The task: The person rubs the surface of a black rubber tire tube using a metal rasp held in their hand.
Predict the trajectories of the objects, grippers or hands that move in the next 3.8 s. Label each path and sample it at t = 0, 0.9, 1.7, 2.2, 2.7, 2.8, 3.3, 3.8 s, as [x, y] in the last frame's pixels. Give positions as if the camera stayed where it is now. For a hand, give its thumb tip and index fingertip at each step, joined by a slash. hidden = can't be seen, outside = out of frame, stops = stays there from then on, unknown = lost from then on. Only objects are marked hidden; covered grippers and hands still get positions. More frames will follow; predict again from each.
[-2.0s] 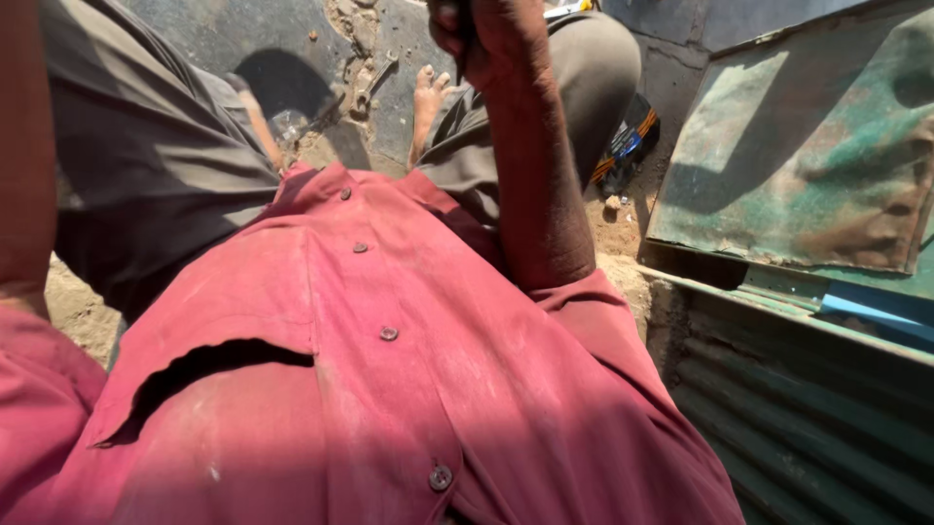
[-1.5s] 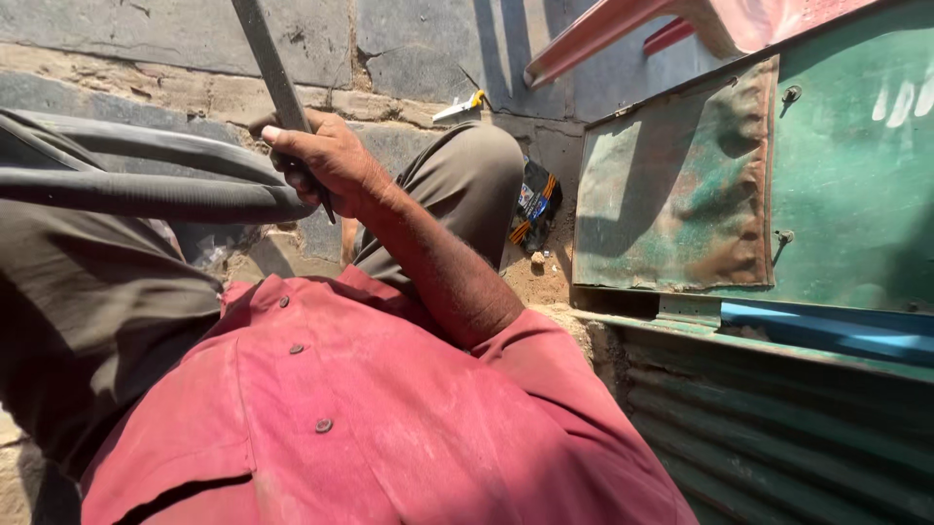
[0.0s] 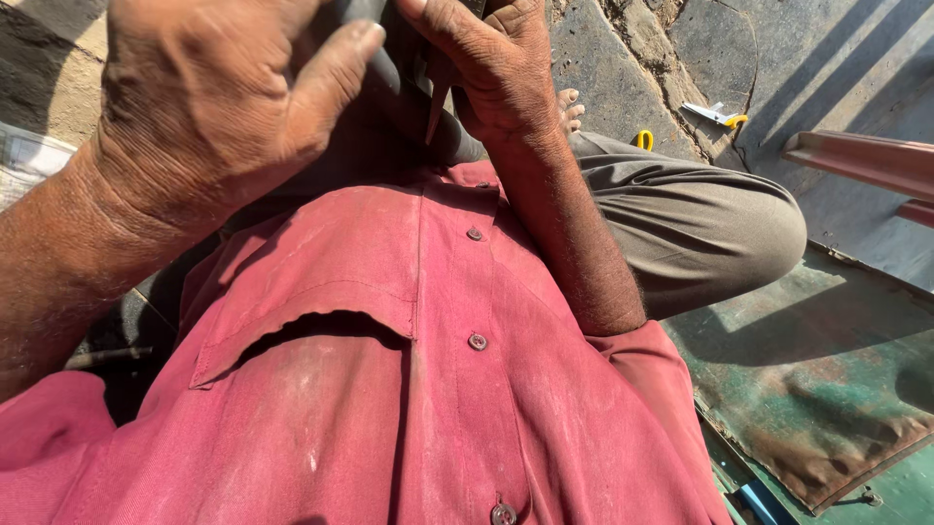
black rubber inner tube: [391, 80] [399, 81] [409, 89] [415, 91] [426, 92] [420, 98] stops
metal rasp: [452, 41] [558, 36] [492, 58] [504, 82] [495, 93] [471, 68] [484, 54] [504, 47]
left hand: [380, 62]/[343, 24] outside/[330, 12] outside/[321, 9] outside/[341, 42] outside/[342, 63] outside/[347, 66] outside/[346, 48] outside/[347, 50]
right hand: [417, 0]/[417, 9] [512, 79]/[532, 22] [512, 165]/[526, 81] [524, 188]/[533, 102] [523, 208]/[531, 123] [501, 167]/[509, 81] [498, 138]/[509, 48] [519, 128]/[533, 35]

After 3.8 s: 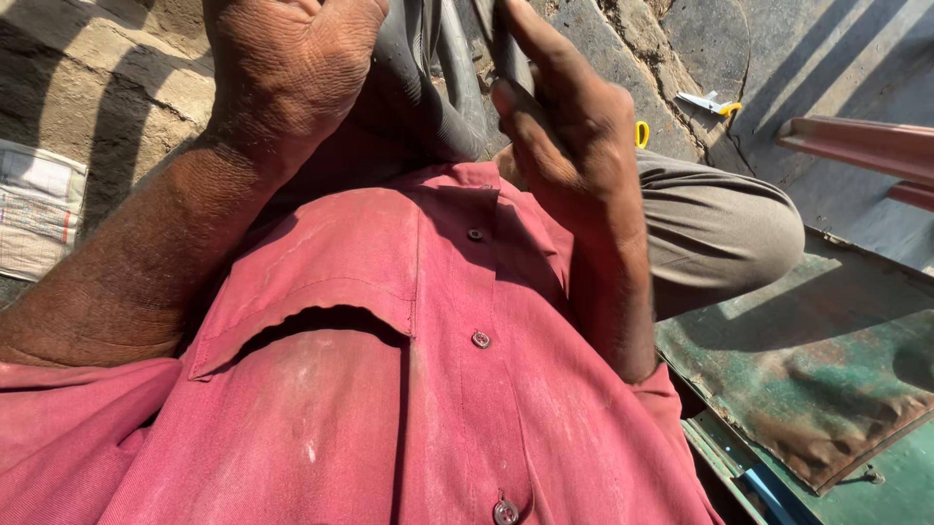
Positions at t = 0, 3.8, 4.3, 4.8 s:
black rubber inner tube: [413, 80] [588, 52] [535, 15] [428, 40]
metal rasp: [499, 29] [689, 29] outside [496, 11]
right hand: [517, 109]/[526, 16] [640, 38]/[640, 3] outside [452, 21]/[461, 1]

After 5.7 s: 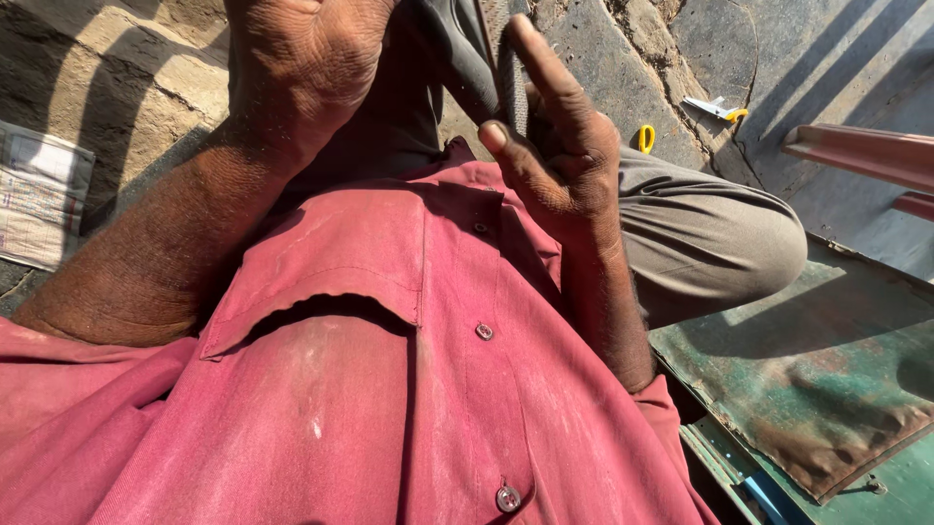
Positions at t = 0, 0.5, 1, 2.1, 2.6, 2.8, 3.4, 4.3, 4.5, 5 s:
black rubber inner tube: [455, 55] [452, 64] [457, 52] [465, 43] outside outside outside [469, 39] [480, 30] [480, 49]
metal rasp: [504, 44] [487, 31] [531, 58] [513, 23] outside outside outside [525, 25] [527, 51] [519, 35]
left hand: outside/[368, 16] outside/[371, 30] outside outside/[381, 13] outside outside outside outside outside/[392, 8] outside/[401, 30]
right hand: [500, 144]/[539, 46] [519, 135]/[528, 49] [556, 174]/[562, 88] [521, 112]/[533, 21] [532, 141]/[540, 54] [529, 165]/[530, 82] [517, 96]/[526, 10] [546, 125]/[560, 41] [553, 171]/[567, 84] [530, 119]/[544, 42]

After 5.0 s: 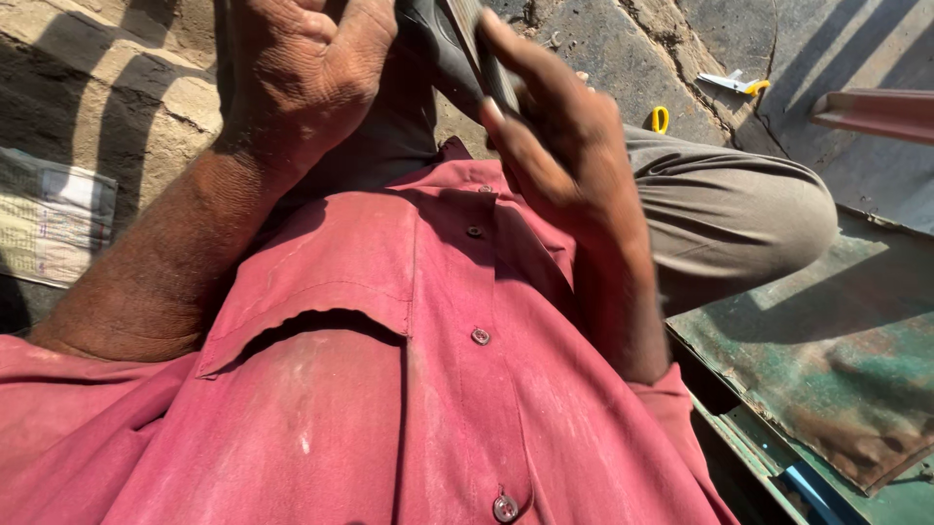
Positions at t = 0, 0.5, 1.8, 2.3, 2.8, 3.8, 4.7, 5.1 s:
black rubber inner tube: [438, 51] [429, 40] [448, 38] [431, 28] [415, 18] [403, 13] [401, 51] [397, 63]
metal rasp: [474, 32] [470, 23] [496, 38] [511, 55] [463, 54] [448, 9] [475, 5] [473, 17]
left hand: outside/[351, 44] outside/[365, 25] outside/[345, 15] unknown
right hand: [500, 119]/[502, 35] [502, 122]/[506, 34] [520, 139]/[526, 48] [542, 164]/[543, 75] [510, 155]/[513, 73] [472, 92]/outside [479, 77]/outside [493, 79]/outside

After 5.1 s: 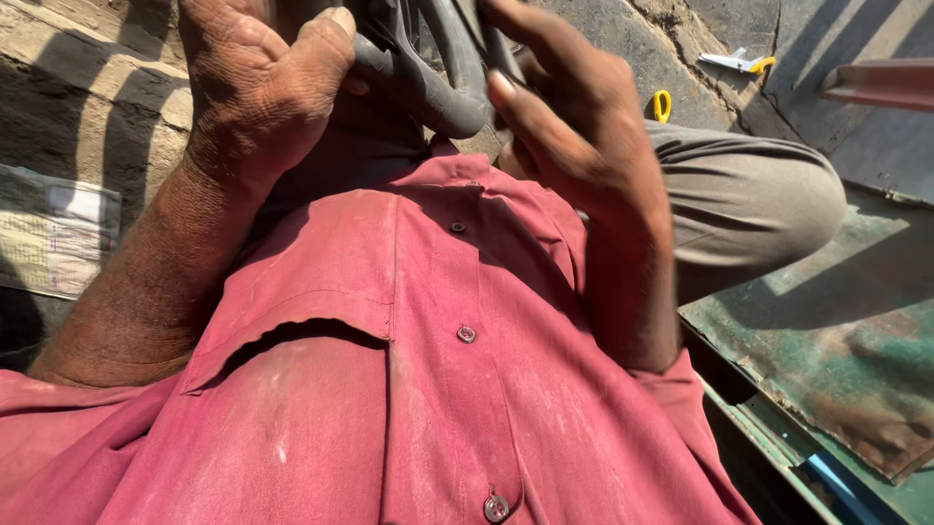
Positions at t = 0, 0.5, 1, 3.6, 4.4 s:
black rubber inner tube: [413, 76] [421, 74] [428, 63] [521, 76] [531, 49]
metal rasp: [485, 32] [512, 59] [556, 45] [588, 26] [639, 19]
left hand: [343, 29]/outside [348, 23]/[325, 14] [342, 8]/[332, 10] outside outside
right hand: [503, 90]/[497, 7] [559, 163]/[550, 74] [558, 62]/[543, 13] [553, 27]/outside [614, 42]/outside

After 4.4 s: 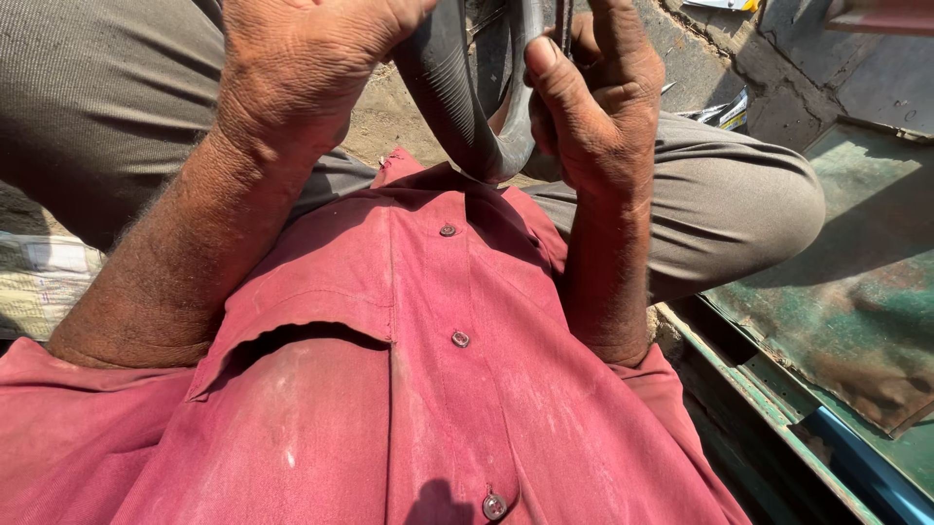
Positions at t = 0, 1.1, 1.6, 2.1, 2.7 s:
black rubber inner tube: [441, 80] [423, 89] hidden hidden [443, 112]
metal rasp: [563, 26] [481, 54] [506, 53] [522, 64] [518, 88]
left hand: [403, 2]/[397, 4] [403, 1]/[394, 32] unknown
right hand: [539, 57]/outside [489, 127]/[515, 37] [506, 104]/[524, 18] [521, 122]/[539, 40] [546, 183]/[553, 98]

